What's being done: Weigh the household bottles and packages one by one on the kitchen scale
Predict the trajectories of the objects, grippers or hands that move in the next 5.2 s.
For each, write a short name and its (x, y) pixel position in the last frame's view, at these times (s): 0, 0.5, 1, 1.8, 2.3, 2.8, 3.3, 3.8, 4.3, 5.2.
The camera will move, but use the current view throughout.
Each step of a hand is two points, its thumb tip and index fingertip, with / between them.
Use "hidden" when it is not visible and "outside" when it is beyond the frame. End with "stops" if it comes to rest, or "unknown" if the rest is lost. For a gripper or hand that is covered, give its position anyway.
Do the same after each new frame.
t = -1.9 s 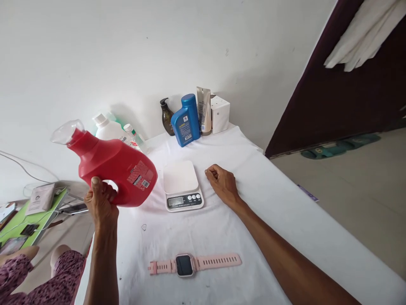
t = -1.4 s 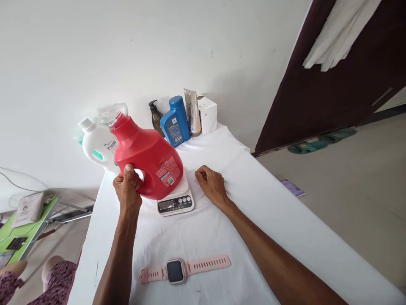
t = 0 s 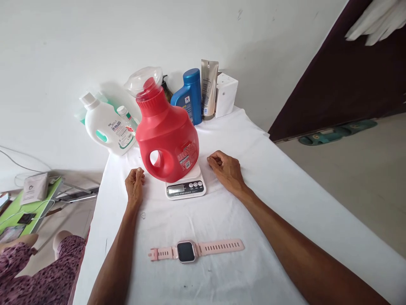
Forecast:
red detergent jug: (167, 141) (167, 141) (166, 141) (220, 103) (222, 105) (221, 101) stops
white detergent jug: (108, 126) (108, 126) (108, 126) (108, 126) (108, 126) (108, 126) (100, 139) (81, 185) (136, 146) (164, 135)
left hand: (141, 167)/(143, 176) (143, 167)/(144, 177) (152, 142)/(153, 162) (220, 79)/(204, 107) (208, 96)/(200, 111) (101, 135)/(87, 140) (94, 136)/(96, 149) (63, 186)/(64, 207) (104, 148)/(109, 169) (136, 138)/(144, 156)
right hand: (209, 159)/(209, 164) (210, 158)/(210, 163) (210, 156)/(211, 162) (224, 144)/(216, 159) (218, 146)/(214, 162) (212, 150)/(212, 164) stops

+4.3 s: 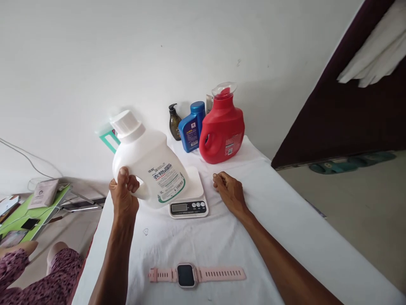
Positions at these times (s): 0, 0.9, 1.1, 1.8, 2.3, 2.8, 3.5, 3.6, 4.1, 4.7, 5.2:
white detergent jug: (150, 165) (172, 157) (171, 154) (171, 154) (171, 154) (172, 157) (221, 144) (225, 144) (237, 142) (231, 136) (231, 136)
left hand: (125, 165)/(124, 182) (150, 158)/(154, 173) (134, 164)/(150, 171) (143, 179)/(150, 187) (141, 179)/(148, 187) (147, 163)/(154, 174) (213, 138)/(193, 155) (217, 137)/(196, 154) (232, 131)/(218, 147) (202, 138)/(200, 145) (130, 162)/(129, 167)
right hand: (214, 174)/(217, 185) (214, 175)/(217, 185) (214, 175)/(216, 184) (213, 176)/(216, 185) (213, 177)/(216, 184) (220, 171)/(219, 182) (269, 162)/(253, 174) (270, 162)/(254, 174) (264, 161)/(255, 171) (240, 164)/(246, 170) (238, 165)/(245, 171)

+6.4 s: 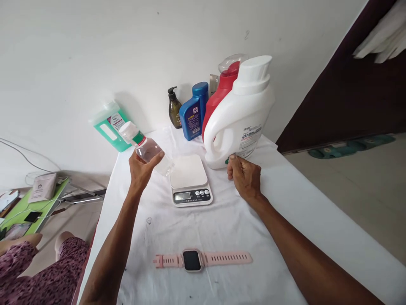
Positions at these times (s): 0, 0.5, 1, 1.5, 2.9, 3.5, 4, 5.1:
small clear bottle with white cap: (147, 149) (177, 152) (180, 154) (180, 154) (164, 118) (173, 124) stops
translucent jug of green liquid: (113, 126) (113, 126) (113, 126) (113, 126) (113, 126) (113, 126) hidden (114, 164)
left hand: (163, 153)/(155, 146) (194, 161)/(179, 151) (149, 164)/(157, 168) (154, 164)/(161, 170) (176, 126)/(166, 129) (180, 134)/(171, 131) unknown

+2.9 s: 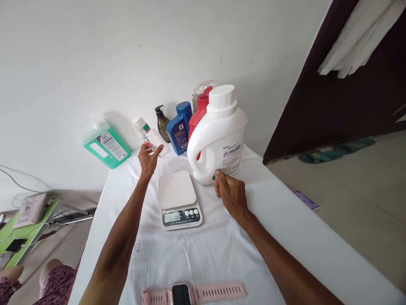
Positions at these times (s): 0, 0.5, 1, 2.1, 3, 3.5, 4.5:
small clear bottle with white cap: (150, 137) (161, 142) (159, 142) (159, 142) hidden hidden hidden
translucent jug of green liquid: (107, 145) (107, 145) hidden (94, 191) (153, 164) stops
left hand: (162, 145)/(153, 147) (168, 151)/(159, 148) unknown

